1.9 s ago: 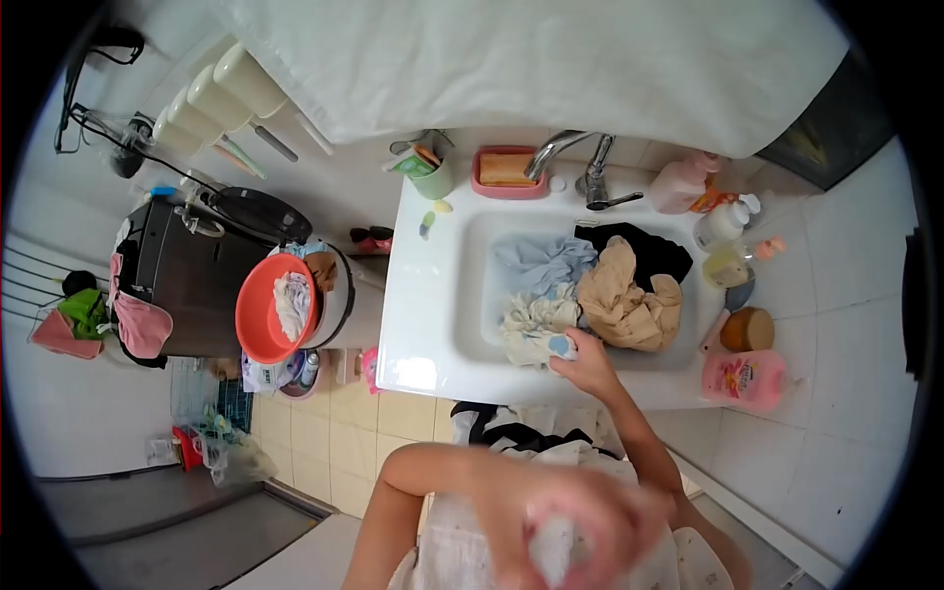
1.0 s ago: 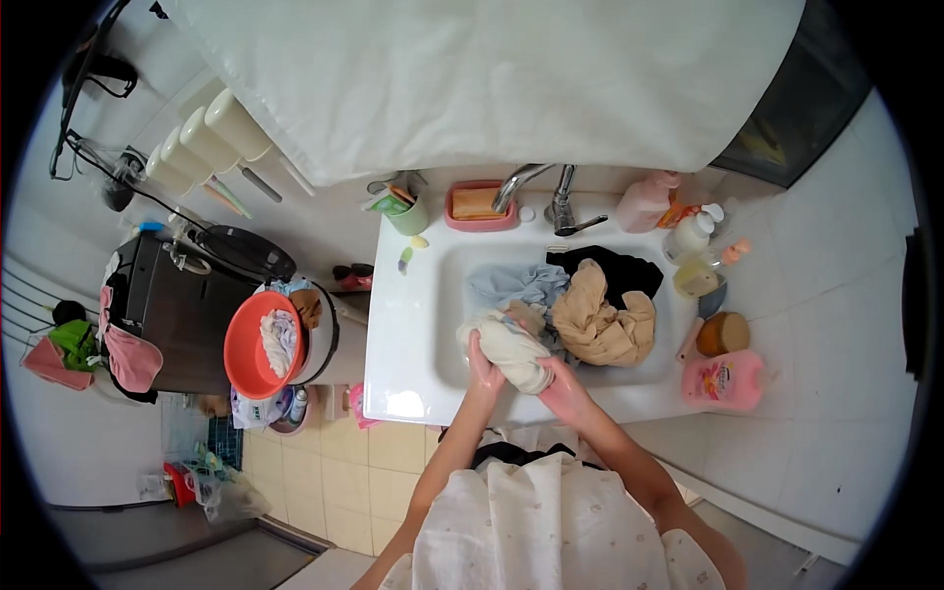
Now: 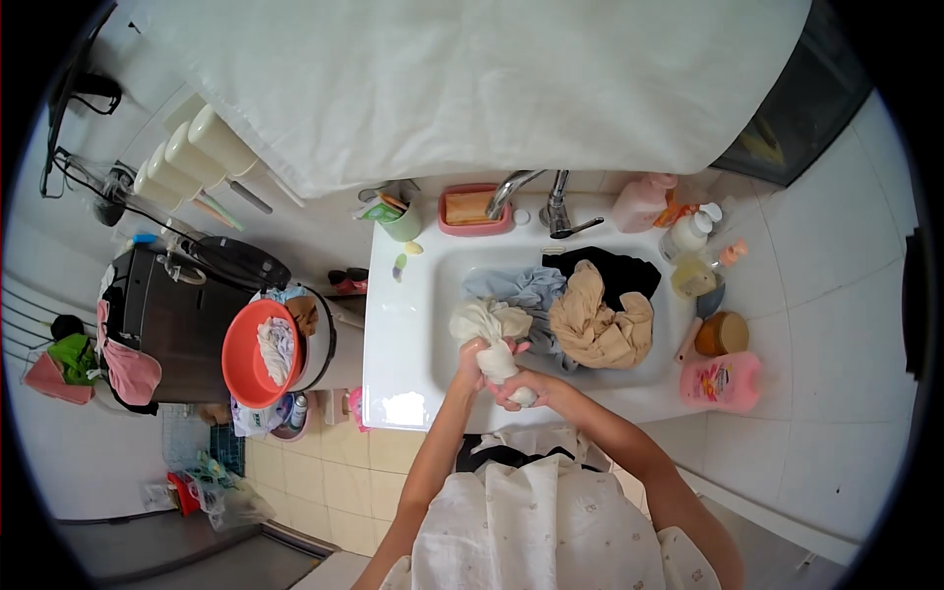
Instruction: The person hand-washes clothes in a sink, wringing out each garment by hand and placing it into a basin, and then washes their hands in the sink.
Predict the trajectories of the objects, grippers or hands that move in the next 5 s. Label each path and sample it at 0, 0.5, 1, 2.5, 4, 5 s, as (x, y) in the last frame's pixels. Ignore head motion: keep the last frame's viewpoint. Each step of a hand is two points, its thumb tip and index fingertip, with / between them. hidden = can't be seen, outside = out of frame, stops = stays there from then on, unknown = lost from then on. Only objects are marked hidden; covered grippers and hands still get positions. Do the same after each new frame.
cream garment with blue patches: (493, 342) (493, 342) (494, 341) (501, 366) hidden (460, 363)
left hand: (486, 344)/(509, 340) (494, 353)/(506, 350) (481, 364)/(507, 358) (514, 369)/(512, 356) unknown
right hand: (504, 394)/(495, 390) (508, 403)/(495, 384) (503, 328)/(517, 296) (504, 330)/(505, 326) (525, 337)/(525, 331) (521, 320)/(494, 323)

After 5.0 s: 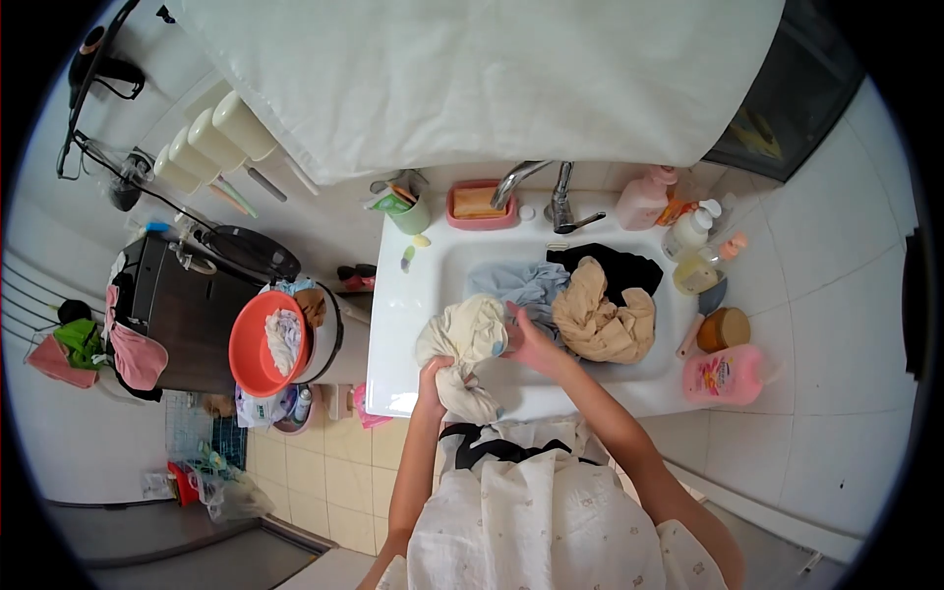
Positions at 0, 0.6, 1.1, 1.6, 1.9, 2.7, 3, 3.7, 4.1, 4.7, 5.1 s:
cream garment with blue patches: (463, 348) (490, 343) (496, 348) (482, 353) (492, 348) (376, 391) (284, 370) (272, 360) stops
left hand: (449, 361)/(458, 349) (471, 329)/(495, 327) (506, 337)/(511, 334) (487, 352)/(498, 360) (508, 352)/(501, 331) (374, 390)/(357, 387) (286, 375)/(272, 378) (282, 370)/(282, 366) (153, 433)/(145, 437) (224, 532)/outside (464, 532)/(512, 570)
right hand: (523, 310)/(498, 313) (515, 297)/(503, 284) (505, 293)/(502, 301) (504, 303)/(479, 311) (503, 308)/(488, 312) (368, 368)/(370, 340) (328, 398)/(333, 385) (333, 392)/(335, 394) (344, 378)/(340, 380) (477, 358)/(477, 351) (524, 342)/(530, 311)

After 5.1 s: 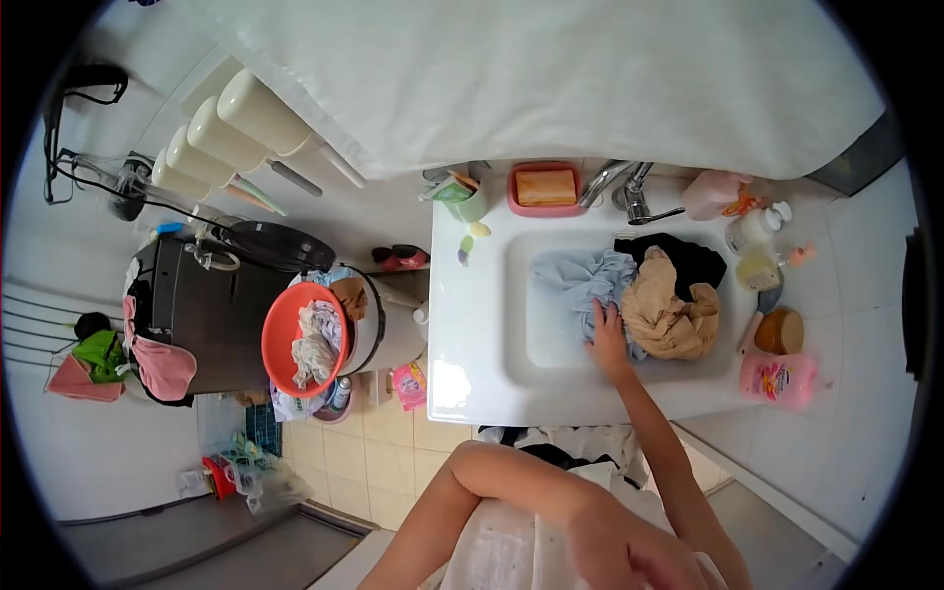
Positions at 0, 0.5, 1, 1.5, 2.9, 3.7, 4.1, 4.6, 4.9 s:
beige garment: (668, 310) (668, 307) (604, 319) (514, 317) (580, 322) (580, 336) (572, 337) (563, 318) (566, 307)
left hand: outside (582, 369)/(592, 367) (572, 364)/(564, 338) (490, 331)/(481, 310) (567, 304)/(556, 284) (543, 308)/(544, 308) (538, 315)/(545, 316) (571, 318)/(549, 292) (577, 291)/(553, 260)
right hand: (591, 339)/(598, 306) (637, 318)/(665, 291) (607, 326)/(614, 300) (576, 327)/(581, 286) (576, 291)/(583, 275) (589, 364)/(605, 319) (612, 310)/(601, 305) (578, 309)/(590, 283) (580, 292)/(587, 270)

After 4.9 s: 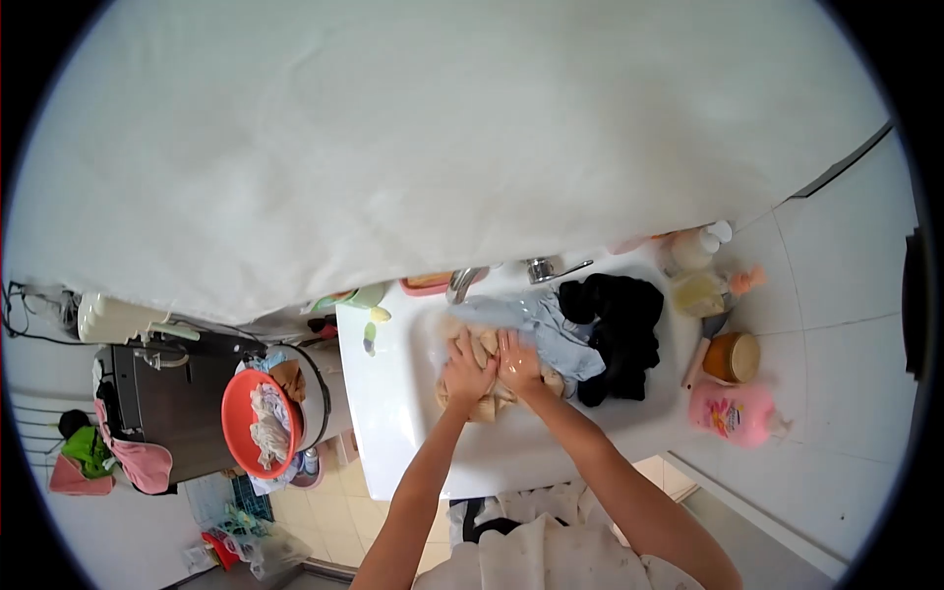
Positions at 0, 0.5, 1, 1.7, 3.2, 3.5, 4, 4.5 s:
beige garment: (488, 370) (498, 378) (501, 409) (500, 414) (485, 448) (497, 417) (497, 399) (506, 387)
left hand: (492, 358)/(463, 330) (462, 330)/(459, 323) (456, 379)/(482, 381) (481, 454)/(487, 433) (440, 455)/(414, 423) (473, 403)/(464, 381) (495, 376)/(484, 346) (494, 349)/(485, 320)
right hand: (499, 355)/(503, 330) (500, 342)/(505, 336) (522, 441)/(516, 418) (505, 441)/(501, 431) (542, 437)/(541, 411) (535, 389)/(546, 368) (501, 388)/(507, 360) (503, 361)/(505, 345)

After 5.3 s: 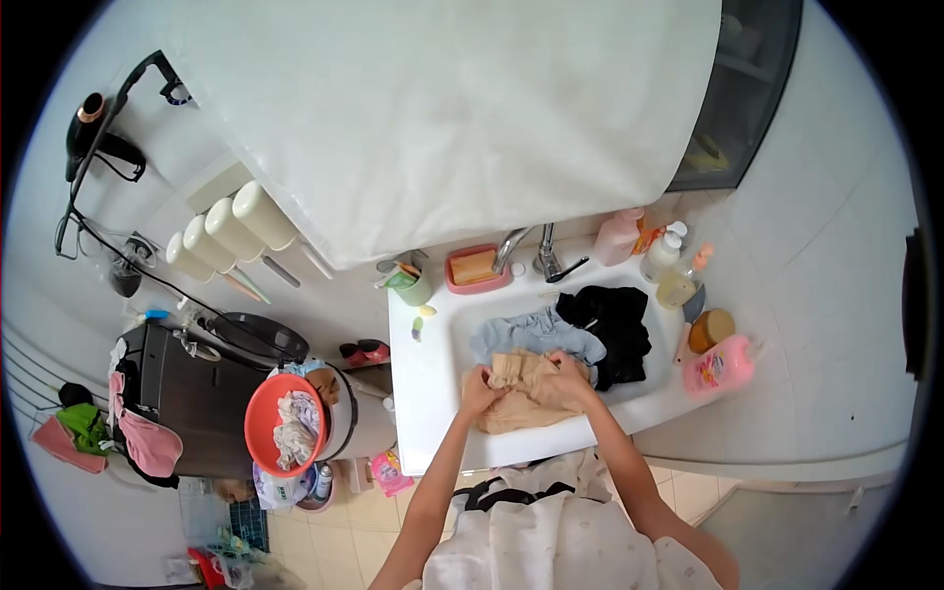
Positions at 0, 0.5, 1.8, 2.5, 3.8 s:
beige garment: (524, 391) (511, 382) (471, 368) (539, 338) (508, 354)
left hand: (507, 390)/(491, 376) (508, 384)/(493, 359) (396, 366)/(404, 350) (489, 372)/(533, 390) (476, 349)/(496, 334)
right hand: (540, 378)/(546, 362) (464, 391)/(459, 363) (570, 346)/(572, 334) (542, 307)/(543, 293) (546, 390)/(584, 344)

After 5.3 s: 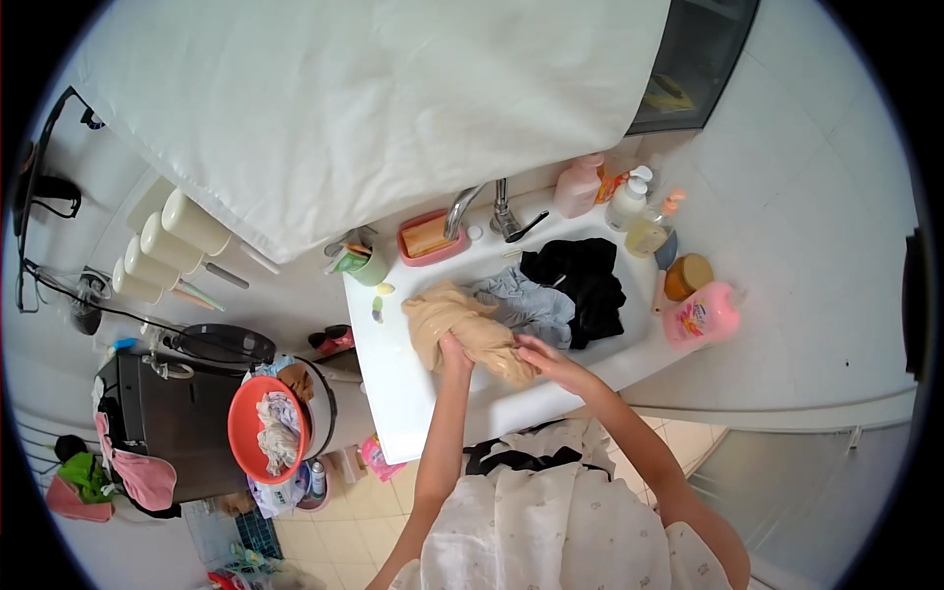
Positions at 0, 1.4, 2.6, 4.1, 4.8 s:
beige garment: (462, 332) (434, 322) (452, 323) (454, 345) (473, 334)
left hand: (437, 315)/(461, 305) (419, 318)/(450, 316) (447, 325)/(468, 333) (457, 346)/(472, 360) (460, 366)/(483, 338)
right hand: (517, 361)/(507, 349) (482, 397)/(466, 375) (473, 394)/(457, 361) (495, 297)/(480, 298) (527, 268)/(488, 259)

